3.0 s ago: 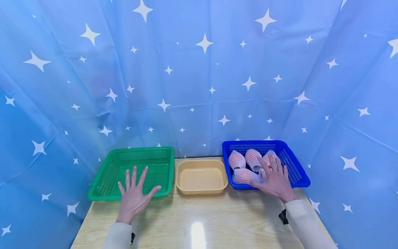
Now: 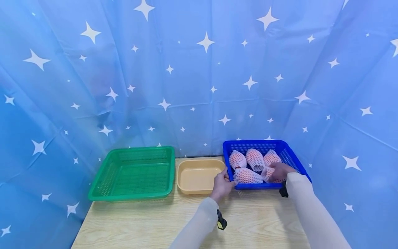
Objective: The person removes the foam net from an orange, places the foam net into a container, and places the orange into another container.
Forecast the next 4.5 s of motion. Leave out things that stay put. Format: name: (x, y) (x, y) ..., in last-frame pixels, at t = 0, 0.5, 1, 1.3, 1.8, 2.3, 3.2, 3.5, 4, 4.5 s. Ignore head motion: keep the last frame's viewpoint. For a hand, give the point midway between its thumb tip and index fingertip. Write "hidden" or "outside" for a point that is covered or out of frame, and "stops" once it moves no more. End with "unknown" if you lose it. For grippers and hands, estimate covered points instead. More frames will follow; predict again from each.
orange: (271, 175) (273, 172) (266, 168) (258, 170) (243, 178) (227, 191) (208, 210) (205, 213) (204, 214) (205, 219)
white foam net: (269, 175) (272, 172) (266, 170) (258, 172) (244, 180) (227, 194) (209, 212) (206, 214) (204, 215) (205, 217)
left hand: (236, 174) (236, 174) (236, 174) (236, 174) (230, 174) (213, 183) (210, 210) (208, 211) stops
right hand: (273, 174) (276, 170) (268, 166) (259, 167) (247, 174) (230, 187) (212, 207) stops

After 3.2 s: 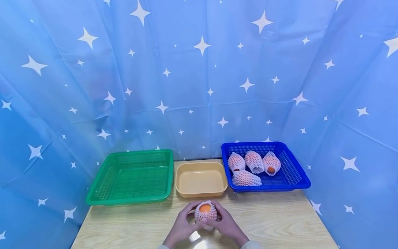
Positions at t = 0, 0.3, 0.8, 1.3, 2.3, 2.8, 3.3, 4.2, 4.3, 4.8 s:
orange: (206, 213) (203, 216) (202, 217) (203, 222) (200, 223) (199, 222) (201, 226) (205, 219) (204, 218) (200, 224)
white foam net: (206, 215) (203, 217) (202, 218) (203, 221) (200, 221) (199, 221) (201, 225) (205, 219) (204, 219) (200, 222)
right hand: (210, 210) (207, 213) (208, 212) (209, 213) (207, 217) (205, 218) (207, 217) stops

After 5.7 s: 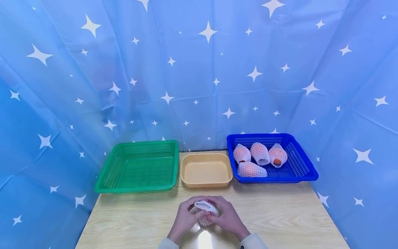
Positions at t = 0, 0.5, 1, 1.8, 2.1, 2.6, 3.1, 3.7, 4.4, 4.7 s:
white foam net: (206, 211) (207, 207) (205, 208) (212, 193) (216, 178) (219, 166) (217, 168) stops
left hand: (211, 205) (208, 212) (209, 211) (209, 214) (209, 214) (209, 214) (209, 214) (209, 213) stops
right hand: (209, 207) (213, 205) (213, 205) (219, 188) (224, 173) (225, 160) (222, 160) (222, 160) (219, 160) (218, 161)

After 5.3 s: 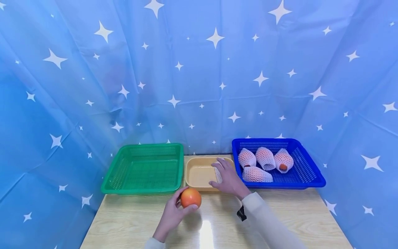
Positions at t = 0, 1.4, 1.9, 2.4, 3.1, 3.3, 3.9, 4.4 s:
orange: (191, 199) (163, 156) (167, 155) (170, 159) stops
left hand: (197, 196) (170, 154) (174, 153) (177, 159) (180, 162) (180, 161) (178, 157) (175, 147)
right hand: (215, 174) (178, 191) stops

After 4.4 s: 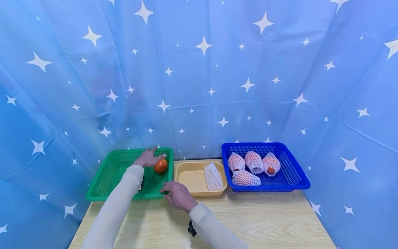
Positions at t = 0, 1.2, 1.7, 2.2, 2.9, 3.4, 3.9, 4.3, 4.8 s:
orange wrapped in foam net: (271, 164) (271, 164) (271, 164) (271, 164) (271, 164) (270, 164) (270, 164) (272, 161) (270, 150)
left hand: (165, 151) (185, 155) (210, 172) (227, 176) (234, 176) stops
right hand: (166, 196) (204, 177) (238, 161) (258, 155) (272, 157) (268, 163) (270, 162) (273, 158) (270, 147)

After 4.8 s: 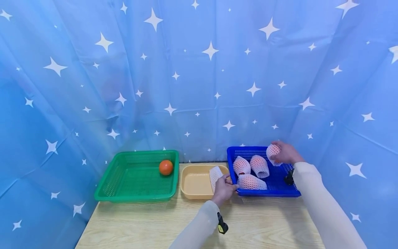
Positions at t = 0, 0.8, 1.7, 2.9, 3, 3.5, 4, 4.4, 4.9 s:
orange wrapped in foam net: (275, 154) (257, 152) (222, 188) (210, 221) (210, 222) (210, 226) (209, 227) (208, 226) (205, 224)
left hand: (239, 180) (235, 176) (209, 182) (211, 212) (212, 214) (213, 219) (213, 219) (207, 216) (207, 210)
right hand: (276, 150) (257, 151) (224, 195) (212, 220) (214, 216) (216, 219) stops

